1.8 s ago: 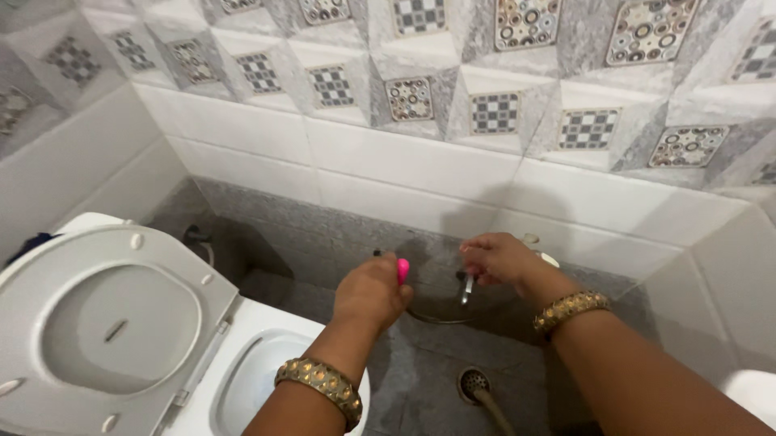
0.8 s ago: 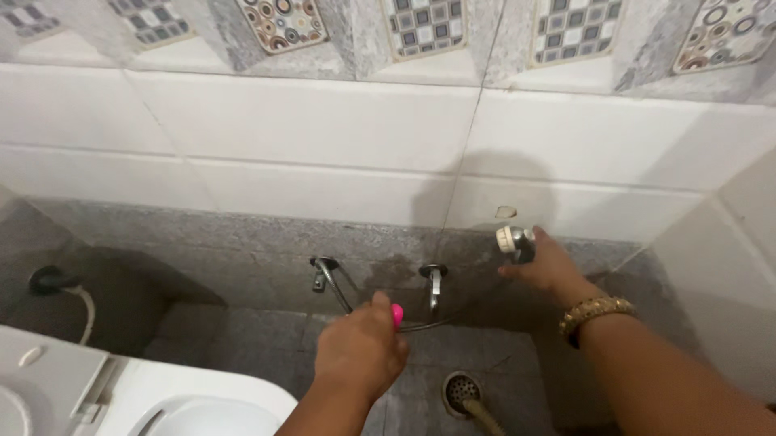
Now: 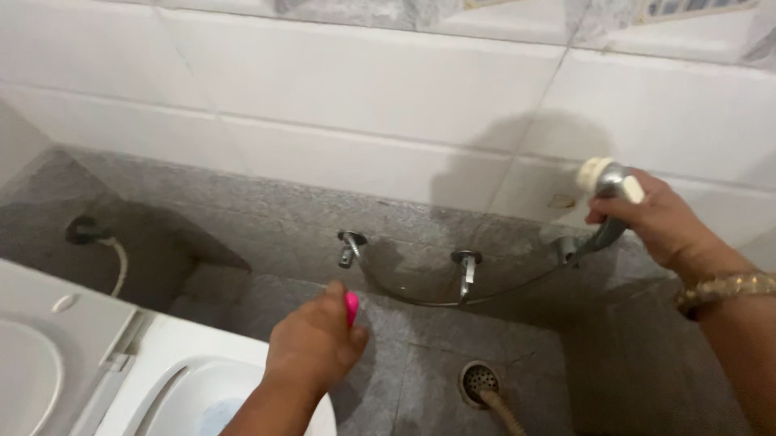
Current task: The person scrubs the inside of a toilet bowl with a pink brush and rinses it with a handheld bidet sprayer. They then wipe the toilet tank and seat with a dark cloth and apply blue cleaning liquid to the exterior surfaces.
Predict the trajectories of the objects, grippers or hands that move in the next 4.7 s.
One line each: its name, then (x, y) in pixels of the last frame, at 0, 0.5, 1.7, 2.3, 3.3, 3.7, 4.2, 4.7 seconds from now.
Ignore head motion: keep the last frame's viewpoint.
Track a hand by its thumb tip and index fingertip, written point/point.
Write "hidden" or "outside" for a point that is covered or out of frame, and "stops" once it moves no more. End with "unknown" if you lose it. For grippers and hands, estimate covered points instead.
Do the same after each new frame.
pink toilet brush: (352, 309) outside outside outside outside hidden hidden outside
chrome handheld bidet sprayer: (610, 197) (296, 400) outside outside hidden hidden hidden hidden
left hand: (359, 330)/(337, 305) (264, 389)/(250, 361) outside outside outside unknown
right hand: (594, 201)/(591, 181) (340, 295)/(337, 339) (187, 419)/outside (212, 400)/(257, 430) outside unknown

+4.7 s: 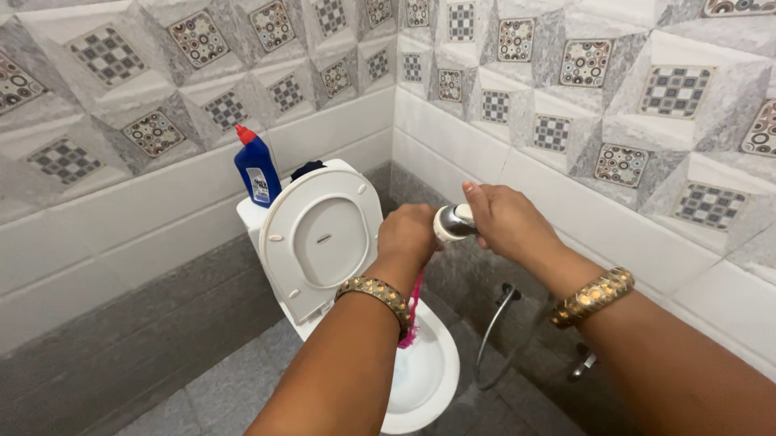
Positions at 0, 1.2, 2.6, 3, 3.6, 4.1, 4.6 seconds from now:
pink toilet brush: (415, 303) (426, 282) (424, 285) (397, 272) (389, 281) (408, 272) (401, 257)
chrome handheld bidet sprayer: (457, 222) (482, 218) (463, 219) (440, 205) (427, 195) (435, 202) (445, 207)
left hand: (436, 245)/(435, 227) (408, 235)/(423, 225) (429, 233)/(439, 225) (398, 219)/(415, 213) (409, 228)/(403, 217) (411, 214)/(408, 211) (404, 205)/(394, 201)
right hand: (468, 185)/(472, 226) (489, 185)/(492, 221) (472, 189)/(470, 225) (450, 169)/(452, 208) (439, 158)/(440, 196) (443, 168)/(445, 204) (448, 172)/(457, 203)

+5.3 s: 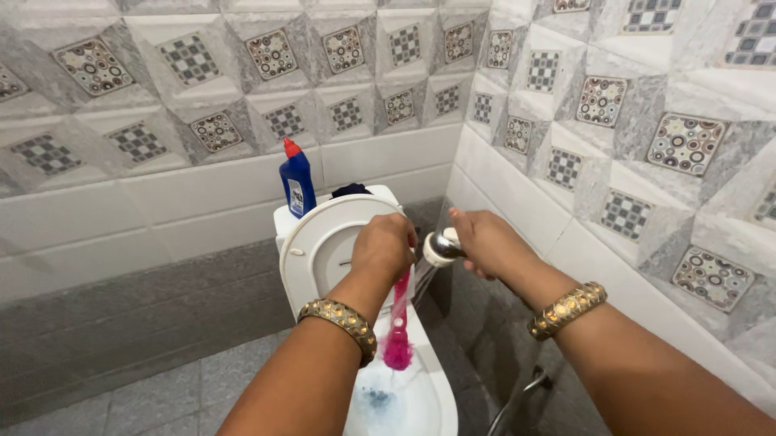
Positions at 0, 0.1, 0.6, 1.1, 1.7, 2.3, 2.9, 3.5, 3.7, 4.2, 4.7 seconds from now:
pink toilet brush: (400, 309) (401, 313) (401, 322) (403, 314) (379, 303) (359, 303) (353, 308) (356, 316) (335, 313) (366, 313) (437, 304)
chrome handheld bidet sprayer: (445, 246) (441, 236) (462, 238) (506, 265) (491, 249) (458, 190) (448, 230) (417, 236) (432, 230) (469, 242) (512, 203)
left hand: (407, 256)/(413, 247) (406, 254)/(414, 245) (410, 260)/(420, 251) (408, 257)/(400, 246) (379, 252)/(370, 244) (362, 246)/(355, 235) (359, 251)/(351, 240) (358, 256)/(354, 241) (341, 256)/(337, 242) (375, 250)/(371, 236) (437, 249)/(433, 239)
right hand: (454, 209)/(459, 246) (452, 199)/(453, 234) (473, 209)/(472, 241) (525, 237)/(515, 270) (514, 226)/(505, 250) (486, 164)/(471, 190) (462, 198)/(462, 229) (437, 204)/(437, 226) (449, 201)/(452, 226) (483, 208)/(487, 239) (527, 173)/(519, 201)

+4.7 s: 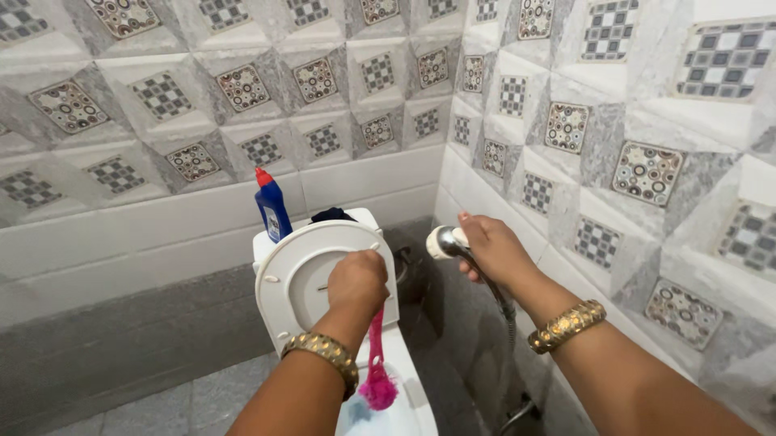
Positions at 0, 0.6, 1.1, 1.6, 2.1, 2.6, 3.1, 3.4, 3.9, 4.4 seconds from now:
pink toilet brush: (376, 348) (400, 324) (414, 305) (445, 287) (454, 249) (432, 262) (428, 290) (426, 293) (420, 262) (412, 257)
chrome handheld bidet sprayer: (452, 243) (510, 237) (521, 236) (523, 243) (501, 220) (462, 225) (448, 250) (446, 253) (441, 253) (434, 239)
left hand: (378, 289)/(376, 277) (397, 270)/(397, 262) (409, 253)/(407, 249) (439, 239)/(437, 232) (454, 220)/(448, 214) (427, 235)/(428, 234) (416, 261)/(416, 263) (411, 269)/(412, 277) (420, 256)/(420, 254) (421, 224)/(421, 225)
right hand: (465, 214)/(461, 240) (527, 221)/(529, 231) (538, 220)/(539, 226) (518, 230)/(522, 241) (506, 194)/(496, 206) (466, 211)/(460, 213) (453, 239)/(447, 241) (449, 244)/(444, 246) (445, 244)/(438, 246) (443, 230)/(430, 232)

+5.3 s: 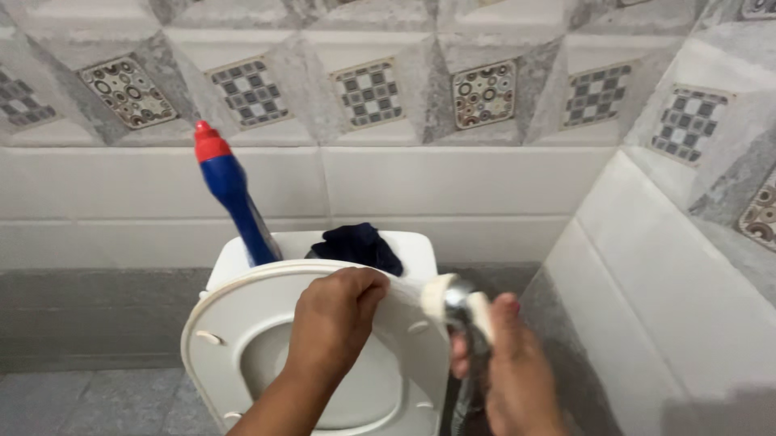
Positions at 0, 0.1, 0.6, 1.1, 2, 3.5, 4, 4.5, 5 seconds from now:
chrome handheld bidet sprayer: (464, 316) (466, 310) (404, 356) (379, 416) outside hidden hidden hidden hidden
white toilet seat: (315, 357) (315, 357) (315, 357) (310, 343) (328, 429) outside outside stops
left hand: (381, 291)/(382, 283) (356, 290)/(350, 280) (281, 299)/(297, 257) (267, 307)/(276, 261) outside outside outside outside outside
right hand: (509, 295)/(461, 320) (518, 291)/(462, 312) (462, 354)/(408, 359) (438, 426)/(377, 426) outside unknown

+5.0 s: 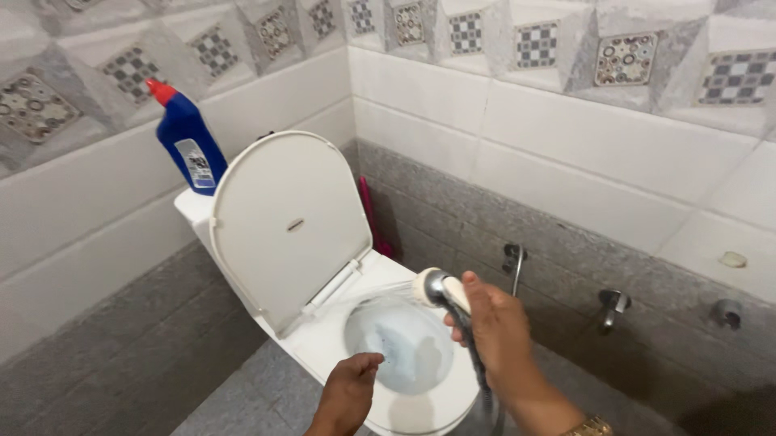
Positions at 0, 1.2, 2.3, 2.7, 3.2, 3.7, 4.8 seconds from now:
chrome handheld bidet sprayer: (446, 294) (271, 42) outside outside outside (265, 20) (281, 89)
left hand: (373, 365)/(379, 360) (241, 138)/(258, 131) (257, 96)/(277, 95) (281, 96)/(293, 91) (250, 108)/(245, 89) (266, 130)/(255, 129) (304, 147)/(282, 163)
right hand: (472, 274)/(447, 299) outside/(292, 52) outside/(302, 1) outside/(304, 8) outside outside/(274, 23) (280, 69)/(286, 92)

